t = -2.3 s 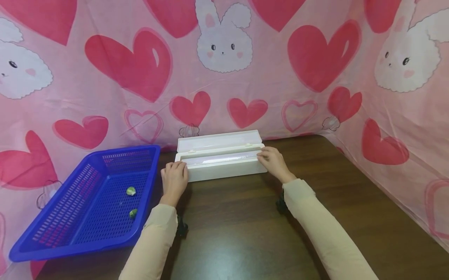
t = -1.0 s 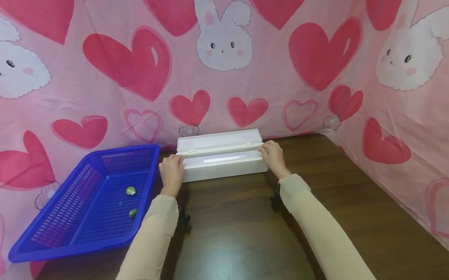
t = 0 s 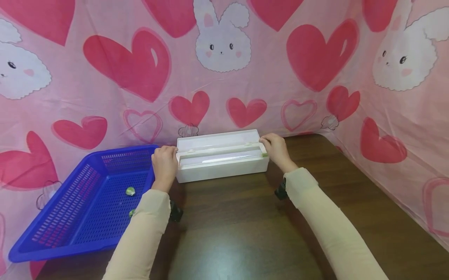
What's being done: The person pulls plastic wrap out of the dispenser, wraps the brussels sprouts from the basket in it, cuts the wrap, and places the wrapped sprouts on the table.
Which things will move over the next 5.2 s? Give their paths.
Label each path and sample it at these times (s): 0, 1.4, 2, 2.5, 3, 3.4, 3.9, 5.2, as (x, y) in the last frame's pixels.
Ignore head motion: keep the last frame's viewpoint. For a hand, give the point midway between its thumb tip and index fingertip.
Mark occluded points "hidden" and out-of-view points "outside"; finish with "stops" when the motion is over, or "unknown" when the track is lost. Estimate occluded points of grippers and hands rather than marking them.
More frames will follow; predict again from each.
clear plastic wrap sheet: (220, 155) (220, 151) (220, 151) (220, 153) (221, 160) (221, 166) (223, 178) (226, 197)
left hand: (174, 149) (166, 142) (162, 144) (159, 148) (157, 160) (158, 172) (163, 191) (184, 232)
right hand: (261, 140) (266, 132) (270, 136) (274, 143) (277, 159) (280, 171) (283, 189) (274, 218)

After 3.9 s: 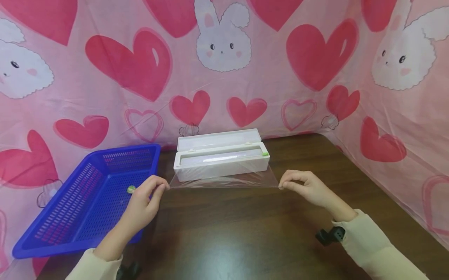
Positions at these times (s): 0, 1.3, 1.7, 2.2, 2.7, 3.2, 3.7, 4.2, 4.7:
clear plastic wrap sheet: (224, 176) (226, 195) stops
left hand: (164, 188) (185, 229) (186, 228) (187, 226) (186, 222) (186, 220) (186, 220) (188, 214) (172, 189)
right hand: (283, 188) (274, 216) (273, 219) (270, 216) (269, 210) stops

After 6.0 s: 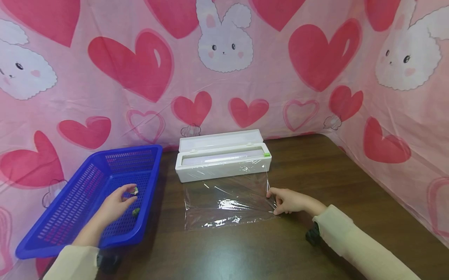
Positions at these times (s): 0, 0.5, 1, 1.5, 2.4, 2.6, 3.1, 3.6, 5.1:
green brussels sprout: (136, 212) (136, 212) (133, 215) (133, 211) (135, 191) (140, 187) (163, 183) (196, 189) (234, 201)
left hand: (133, 193) (136, 209) (133, 218) (130, 214) (132, 193) (137, 187) (161, 183) (195, 190) (235, 201)

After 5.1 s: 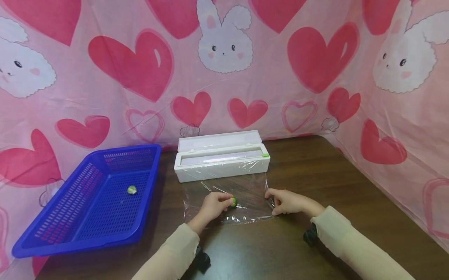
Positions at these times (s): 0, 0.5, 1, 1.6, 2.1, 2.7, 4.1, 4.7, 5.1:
left hand: (233, 201) (235, 204) (235, 205) (212, 210) (193, 226) (185, 230) (185, 210) (185, 205) (185, 203)
right hand: (270, 208) (270, 208) (270, 208) (271, 212) (275, 221) (278, 221) (274, 201) (271, 194) (269, 195)

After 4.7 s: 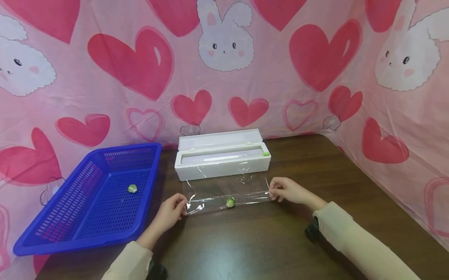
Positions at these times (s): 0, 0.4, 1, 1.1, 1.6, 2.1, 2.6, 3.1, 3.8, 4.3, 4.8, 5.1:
clear plastic wrap sheet: (227, 191) (227, 191) (227, 191) (226, 191) (227, 191) (227, 191) (227, 191) (226, 188) (226, 187) (225, 185) (224, 183) (225, 180)
left hand: (185, 203) (185, 202) (188, 206) (188, 207) (189, 210) (190, 210) (203, 204) (226, 206) (227, 206) (226, 202) (224, 198) (226, 195)
right hand: (272, 193) (270, 194) (269, 197) (269, 198) (269, 200) (273, 200) (260, 194) (240, 199) (234, 205) (233, 199) stops

